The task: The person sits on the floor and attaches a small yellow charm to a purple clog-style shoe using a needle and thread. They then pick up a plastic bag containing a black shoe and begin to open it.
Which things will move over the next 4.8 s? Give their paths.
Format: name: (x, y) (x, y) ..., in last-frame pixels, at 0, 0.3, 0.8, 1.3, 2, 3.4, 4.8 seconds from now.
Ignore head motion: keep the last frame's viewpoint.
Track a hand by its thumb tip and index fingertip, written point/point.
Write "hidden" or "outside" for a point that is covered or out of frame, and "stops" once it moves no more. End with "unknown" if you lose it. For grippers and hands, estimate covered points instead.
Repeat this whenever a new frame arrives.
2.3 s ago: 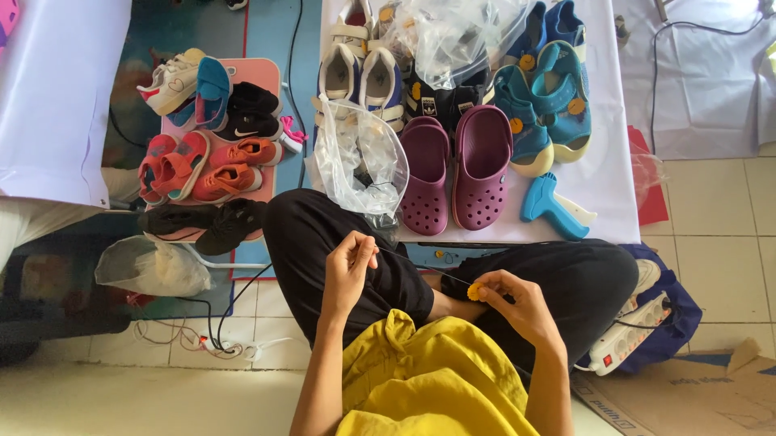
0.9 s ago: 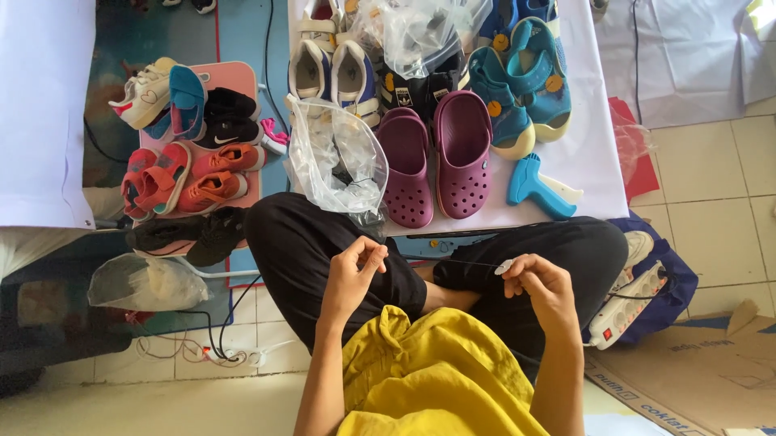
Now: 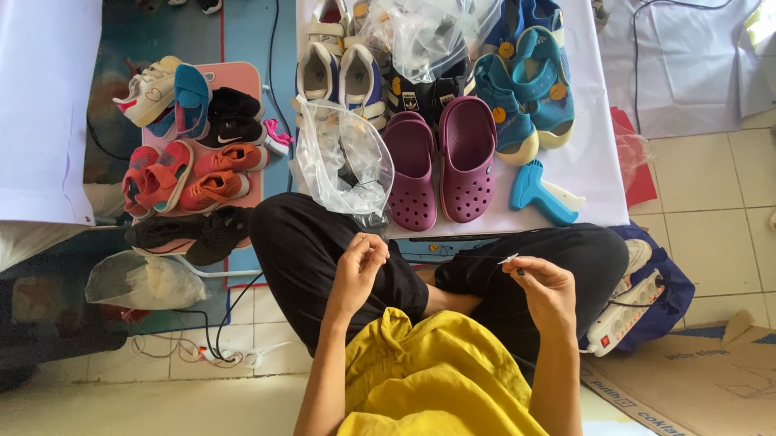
small round yellow tag: (508, 259) (509, 263) (519, 262) (522, 265) (525, 269) (514, 280) hidden
thin black string: (446, 257) (449, 257) (458, 258) (460, 260) (464, 261) (462, 262) (436, 265)
left hand: (386, 247)/(387, 257) (388, 247)/(388, 260) (399, 250)/(397, 265) (403, 249)/(401, 266) (407, 253)/(404, 268) (408, 252)/(406, 270) (442, 271)/(431, 278)
right hand: (514, 273)/(517, 262) (524, 264)/(518, 257) (540, 265)/(529, 256) (542, 268)/(540, 254) (548, 269)/(549, 258) (544, 271)/(532, 254) (451, 275)/(442, 265)

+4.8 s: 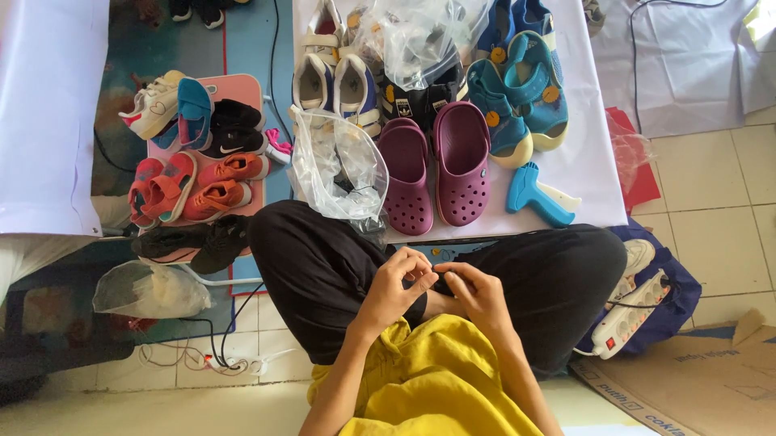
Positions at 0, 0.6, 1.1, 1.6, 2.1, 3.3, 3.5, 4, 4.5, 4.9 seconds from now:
thin black string: (433, 269) (432, 275) (435, 277) (435, 278) (451, 221) hidden hidden hidden hidden hidden
left hand: (439, 275)/(428, 282) (440, 277)/(426, 285) (438, 276)/(425, 293) (435, 272)/(427, 283) (429, 205)/(429, 198) (441, 186)/(452, 172) (442, 186)/(455, 176) (448, 186)/(457, 175) stops
right hand: (448, 278)/(439, 269) (436, 285)/(427, 272) (437, 285)/(434, 279) (442, 284)/(439, 277) (473, 243)/(473, 238) (464, 201)/(465, 200) (465, 195)/(466, 193) stops

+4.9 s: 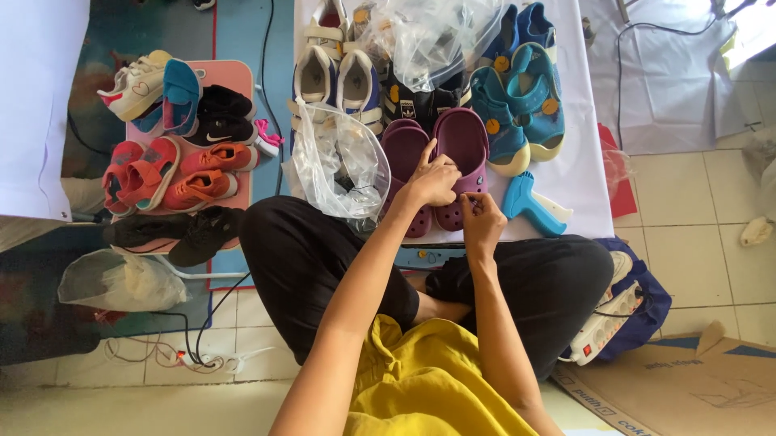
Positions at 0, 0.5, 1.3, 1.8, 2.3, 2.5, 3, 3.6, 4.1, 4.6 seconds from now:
purple clog: (461, 165) (458, 166) (458, 167) (461, 168) (459, 203) (459, 216) stops
small round yellow tag: hidden hidden hidden hidden hidden hidden hidden (486, 239) (468, 231) hidden
left hand: (446, 192)/(455, 181) (445, 192)/(453, 181) (455, 189)/(454, 178) (459, 190)/(455, 182) (468, 220)/(462, 212) (462, 236)/(458, 231) (458, 233)/(454, 226) (450, 225)/(447, 226) (447, 237)/(442, 238) (453, 237)/(452, 239)
right hand: (460, 196)/(464, 195) (457, 194)/(465, 192) (470, 206)/(465, 214) (499, 207)/(485, 213) (507, 212)/(493, 214) (501, 214)/(488, 218) (497, 213)/(485, 217) (505, 222)/(492, 224) (470, 239)/(460, 238) (460, 242)/(455, 230)

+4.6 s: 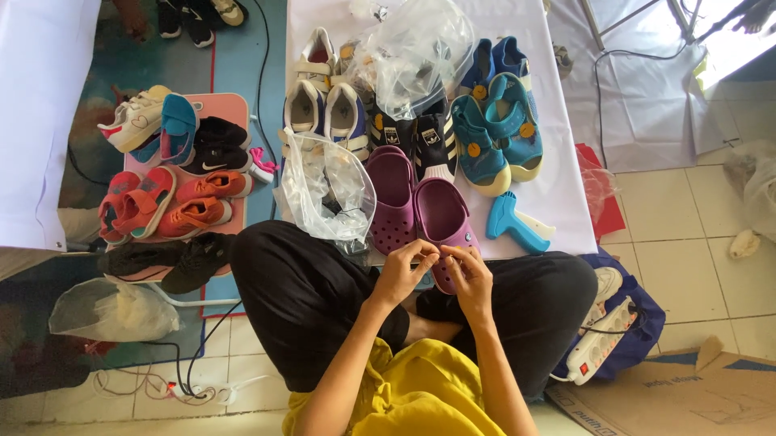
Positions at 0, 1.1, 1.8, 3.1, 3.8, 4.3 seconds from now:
left hand: (438, 254)/(438, 256) (441, 258)/(437, 264) (449, 260)/(436, 274) (439, 262)/(439, 261) (433, 254)/(433, 252) (440, 261)/(440, 259)
right hand: (446, 258)/(441, 247) (449, 262)/(446, 255) (443, 263)/(442, 259) (451, 263)/(450, 251) (453, 265)/(455, 256) (452, 266)/(456, 256)

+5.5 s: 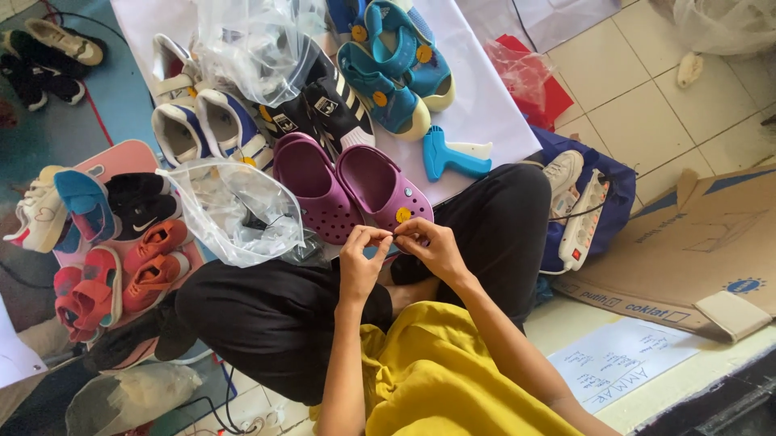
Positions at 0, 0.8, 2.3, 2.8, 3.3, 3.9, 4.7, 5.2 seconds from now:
thin black string: (394, 234) (393, 236) (392, 233) (395, 234) (390, 226) (381, 216) (378, 213) hidden
left hand: (391, 238)/(391, 238) (392, 241)/(392, 239) (390, 242)/(389, 242) (390, 242)/(389, 242) (385, 235)/(383, 234) (374, 222)/(372, 222) (378, 220)/(377, 217) (387, 218)/(386, 217)

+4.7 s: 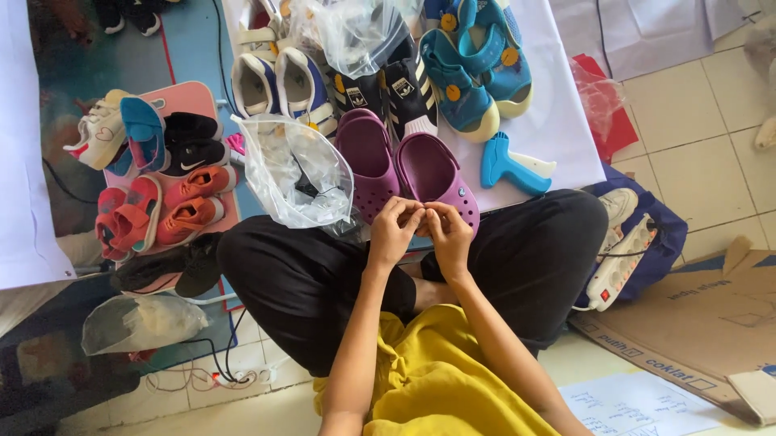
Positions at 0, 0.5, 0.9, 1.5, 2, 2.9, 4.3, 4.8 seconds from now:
purple clog: (435, 184) (436, 181) (436, 185) (450, 180) (449, 182) (455, 193) (438, 154) (438, 154)
thin black string: (424, 206) hidden hidden hidden hidden (447, 223) (429, 193) (429, 194)
left hand: (424, 212)/(423, 210) (434, 213)/(433, 211) (436, 218)/(435, 216) (438, 207)/(437, 206) (419, 204)/(419, 202) (444, 225)/(442, 224) (422, 194)/(422, 194) (421, 195)/(421, 195)
right hand: (428, 211)/(425, 206) (443, 210)/(464, 184) (440, 205)/(460, 177) (443, 189)/(427, 172) (432, 207)/(425, 193) (477, 209)/(494, 183) (445, 199)/(449, 185) (448, 190)/(447, 186)

